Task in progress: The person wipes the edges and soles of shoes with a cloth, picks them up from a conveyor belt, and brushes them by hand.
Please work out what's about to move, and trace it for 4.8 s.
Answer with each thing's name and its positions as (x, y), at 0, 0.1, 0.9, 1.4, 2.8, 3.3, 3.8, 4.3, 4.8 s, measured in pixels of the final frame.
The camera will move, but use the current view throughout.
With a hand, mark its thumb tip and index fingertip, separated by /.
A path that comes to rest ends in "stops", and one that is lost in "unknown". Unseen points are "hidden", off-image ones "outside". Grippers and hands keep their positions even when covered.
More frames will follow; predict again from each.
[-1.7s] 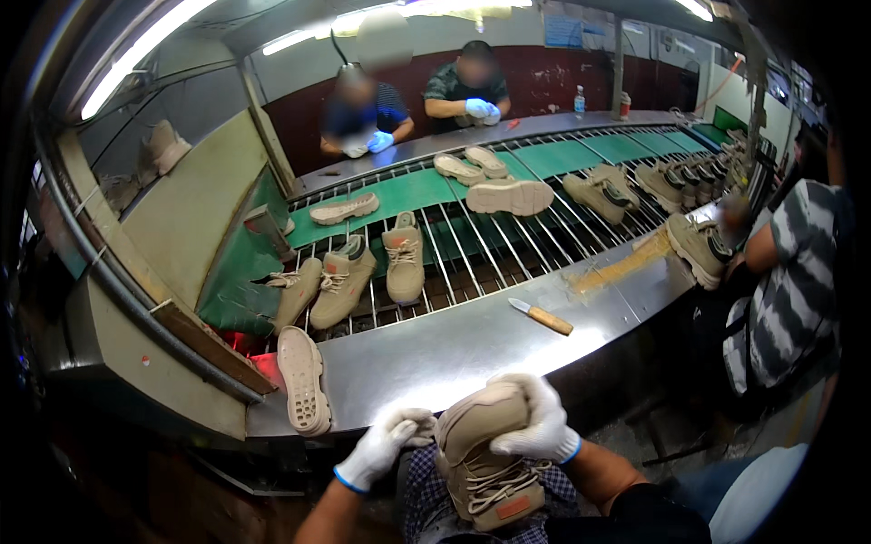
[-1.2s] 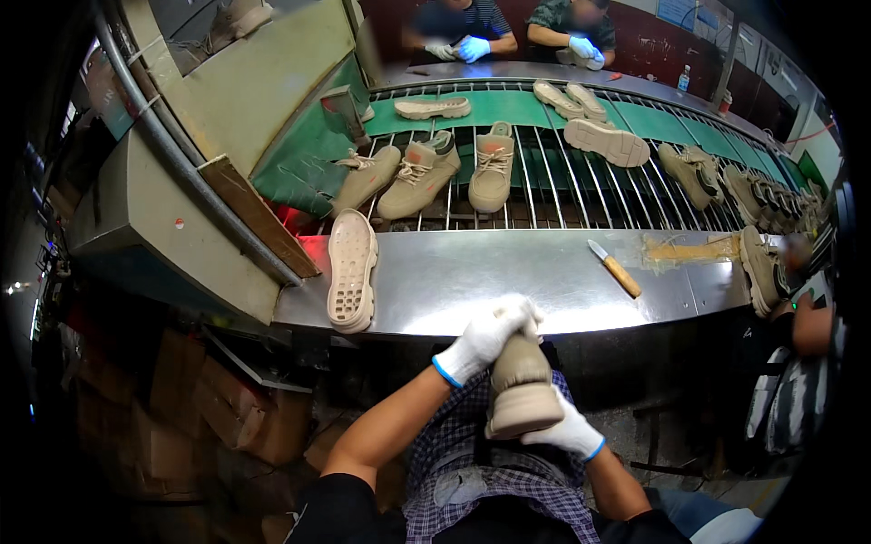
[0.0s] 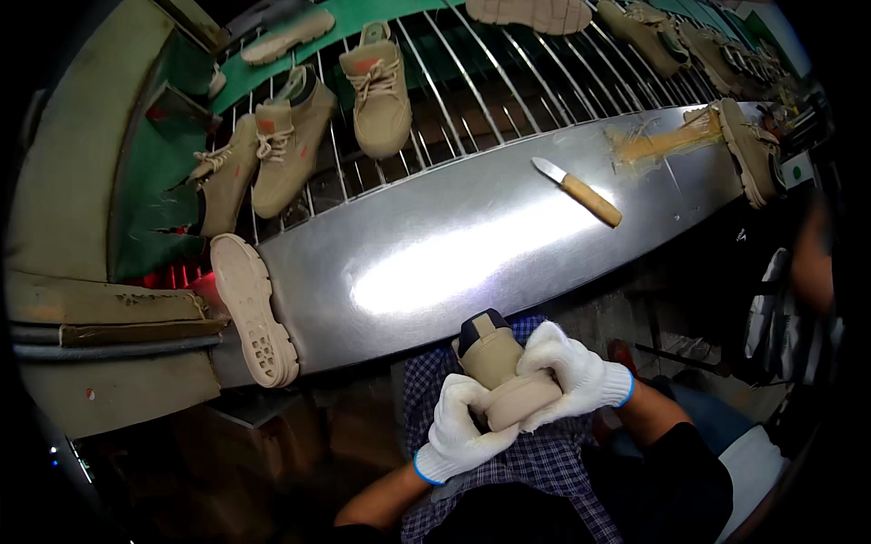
tan lace-up boot with sole: (505, 370) (504, 370) (479, 388) (529, 277) (436, 268) (427, 253) (427, 265) (437, 255) (431, 248)
wooden-handled knife: (578, 192) (578, 192) (578, 192) hidden (431, 331) (407, 321) (460, 271) (437, 286) (434, 283)
left hand: (517, 421)/(485, 401) (516, 423)/(485, 400) (460, 462)/(443, 334) (557, 328)/(520, 307) (427, 337)/(349, 275) (421, 325)/(334, 261) (417, 324)/(386, 279) (441, 291)/(391, 211) (433, 298)/(383, 214)
right hand: (527, 436)/(521, 372) (529, 436)/(520, 372) (509, 398)/(455, 324) (600, 201)/(557, 160) (458, 352)/(465, 309) (417, 333)/(413, 293) (483, 282)/(477, 239) (445, 301)/(444, 269) (449, 296)/(445, 267)

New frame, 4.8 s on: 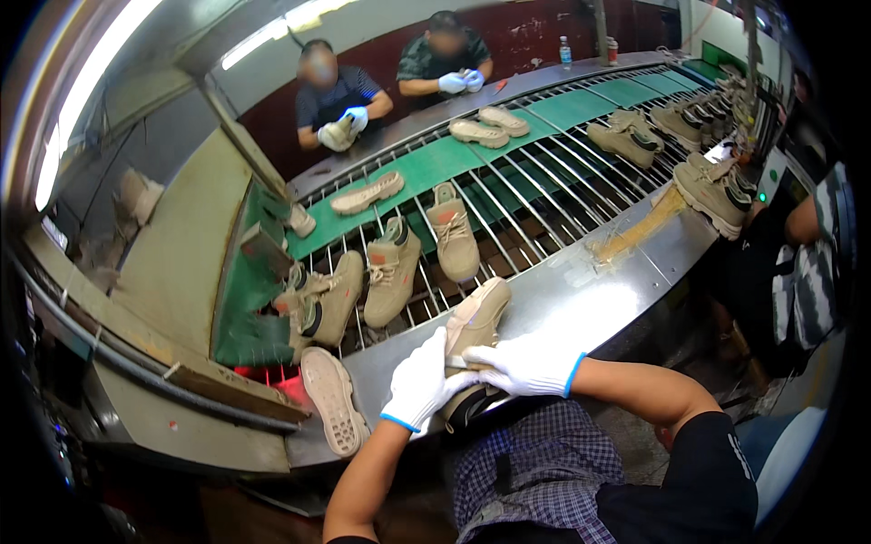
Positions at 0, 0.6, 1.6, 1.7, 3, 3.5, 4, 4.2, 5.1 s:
tan lace-up boot with sole: (472, 347) (496, 328) (482, 350) (481, 350) (479, 373) (479, 375) (477, 381) (474, 385) (488, 372)
wooden-handled knife: (476, 363) (554, 312) (483, 372) (489, 354) (520, 332) (524, 332) (523, 347) (506, 349) (517, 323)
left hand: (477, 378)/(438, 330) (515, 316)/(480, 273) (482, 370)/(453, 344) (480, 369)/(453, 343) (502, 347)/(464, 300) (501, 359)/(470, 308) (498, 370)/(473, 317) (498, 370)/(473, 317) (502, 355)/(469, 312)
right hand: (487, 371)/(483, 355) (551, 326)/(556, 308) (482, 375)/(507, 368) (487, 364)/(511, 357) (508, 340)/(516, 344) (527, 344)/(536, 333) (520, 356)/(522, 350) (508, 357)/(515, 352) (511, 331)/(531, 322)

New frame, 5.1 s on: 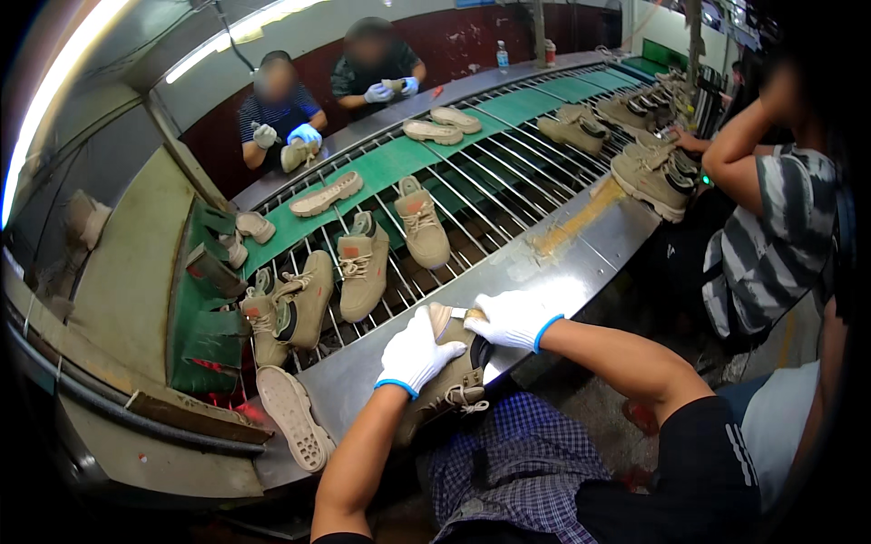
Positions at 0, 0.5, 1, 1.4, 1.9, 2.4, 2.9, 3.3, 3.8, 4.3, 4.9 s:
tan lace-up boot with sole: (450, 367) (447, 379) (446, 390) (435, 375) (434, 423) (453, 451) (475, 388) (520, 159) stops
wooden-handled knife: (474, 314) (489, 322) (446, 314) (482, 299) (503, 287) stops
tan lace-up boot upper: (421, 223) (421, 223) (421, 223) (421, 223) (421, 223) (421, 223) (421, 223) (421, 223) (421, 217) (432, 373) (446, 452)
left hand: (463, 347)/(425, 309) (456, 359)/(427, 312) (456, 376)/(431, 335) (412, 389)/(380, 349) (348, 381)/(351, 382) (395, 371)/(405, 378) (373, 379)/(372, 372) (372, 399)/(363, 395) (386, 413)/(373, 405) (368, 393)/(369, 386) (431, 418)/(405, 386)
right hand: (469, 322)/(488, 313) (477, 345)/(483, 332) (444, 351)/(441, 321) (479, 319)/(482, 295) (455, 389)/(461, 386) (450, 416)/(475, 423) (503, 370)/(475, 369) (508, 216)/(512, 211) (431, 196)/(449, 186) (444, 309)/(442, 312) (488, 390)/(469, 386)

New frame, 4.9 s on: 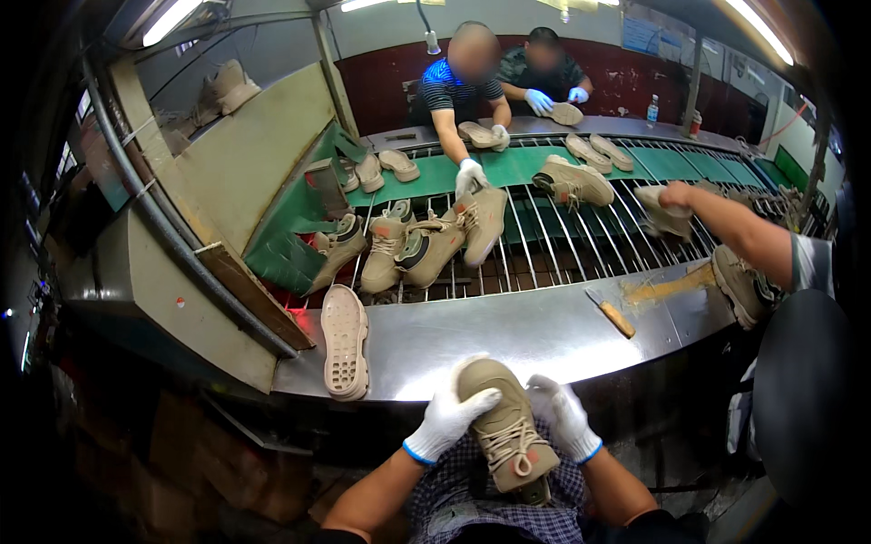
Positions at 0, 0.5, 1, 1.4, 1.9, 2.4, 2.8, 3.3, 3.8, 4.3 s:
tan lace-up boot upper: (505, 428) (549, 430) (545, 430) (543, 456) (535, 453) (533, 448) (533, 447) (453, 458) (467, 458) (458, 459)
beige rubber sole: (344, 343) (349, 351) (492, 408) (510, 419) (516, 417) (509, 415) (492, 412) (469, 407) (479, 404) (464, 397)
left hand: (502, 395)/(488, 358) (358, 305)/(337, 295) (480, 368)/(484, 337) (505, 396)/(517, 377) (508, 400)/(521, 386) (506, 398)/(518, 386) (517, 426)/(514, 385) (430, 387)/(420, 373) (443, 385)/(441, 369) (436, 383)/(439, 364)
right hand: (555, 395)/(536, 386) (573, 400)/(533, 406) (571, 405)/(533, 412) (563, 437)/(529, 443) (551, 442)/(524, 446) (549, 435)/(521, 441) (547, 431)/(517, 438) (494, 446)/(496, 417) (461, 383)/(455, 369) (494, 420)/(490, 390)

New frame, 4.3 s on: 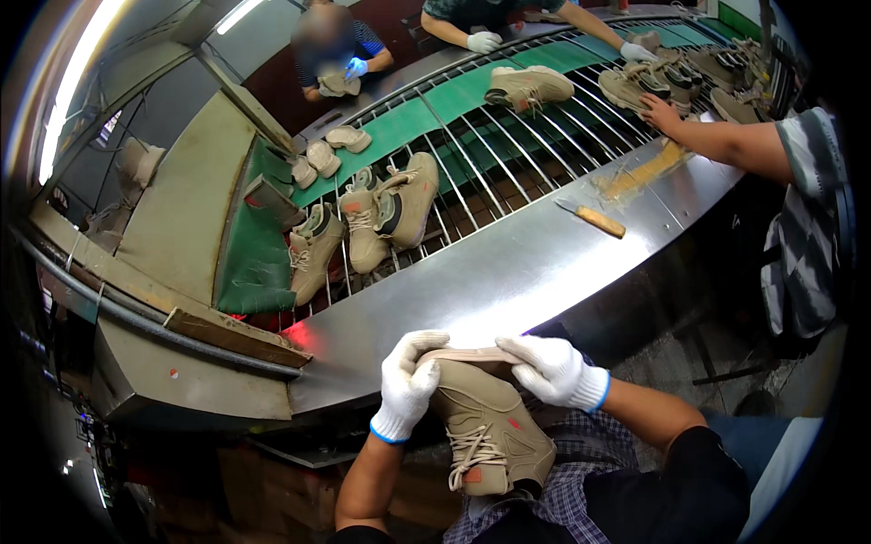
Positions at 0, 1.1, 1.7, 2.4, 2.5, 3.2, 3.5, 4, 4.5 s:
tan lace-up boot upper: (490, 432) (495, 424) (530, 414) (512, 423) (511, 421) (505, 430) (508, 433) (489, 422) (462, 427)
beige rubber sole: (479, 359) hidden (507, 346) (487, 354) (488, 352) (486, 380) (491, 380) (465, 364) (425, 399)
left hand: (438, 359)/(438, 335) (440, 333)/(462, 323) (498, 389)/(479, 361) (489, 359)/(483, 347) (493, 360)/(483, 347) (475, 403)/(482, 355) (477, 419)/(490, 372) (471, 378)/(466, 370) (417, 366)/(437, 366)
right hand: (518, 375)/(503, 344) (485, 400)/(463, 338) (529, 322)/(516, 293) (512, 377)/(495, 334) (513, 374)/(497, 335) (524, 376)/(505, 338) (521, 375)/(507, 335) (481, 366)/(466, 287) (447, 406)/(447, 336)

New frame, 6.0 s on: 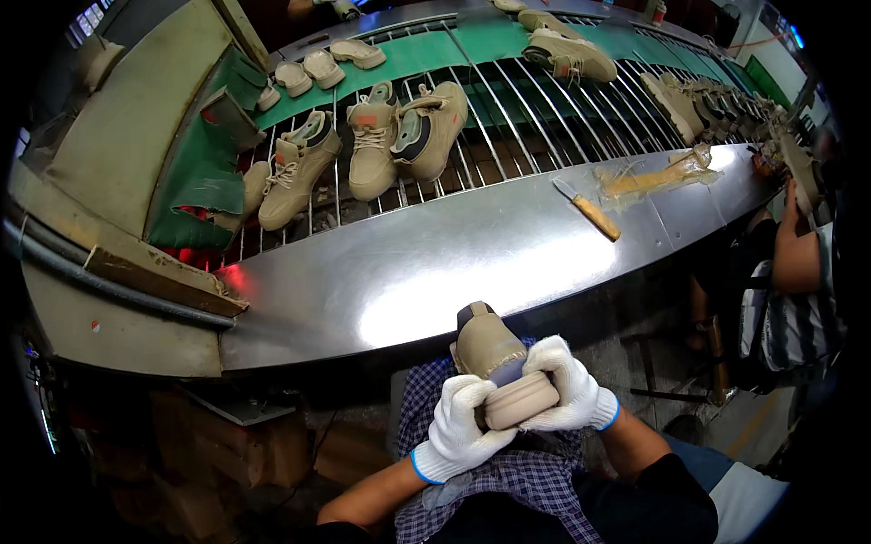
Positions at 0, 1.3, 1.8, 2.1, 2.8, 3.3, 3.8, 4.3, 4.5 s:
wooden-handled knife: (588, 211) (588, 211) (588, 211) (588, 211) (592, 212) (434, 246) (435, 257) (506, 247) (498, 240)
tan lace-up boot upper: (490, 351) (472, 383) (508, 299) (510, 303) (406, 288) (418, 283) (423, 283) (416, 278) (406, 286)
beige rubber sole: (520, 401) (515, 413) (528, 252) (528, 262) (394, 251) (409, 229) (416, 230) (425, 218) (408, 231)
left hand: (512, 422)/(491, 389) (459, 427)/(469, 327) (543, 336)/(511, 299) (548, 343)/(560, 314) (378, 326)/(359, 340) (420, 294)/(382, 225) (425, 312)/(387, 239) (448, 263)/(421, 181) (458, 239)/(427, 203)
right hand: (517, 427)/(528, 370) (514, 424)/(472, 351) (592, 257)/(571, 220) (560, 267)/(553, 245) (605, 233)/(606, 209) (451, 255)/(481, 243) (443, 278)/(455, 264) (494, 256)/(508, 241) (482, 250)/(496, 235)

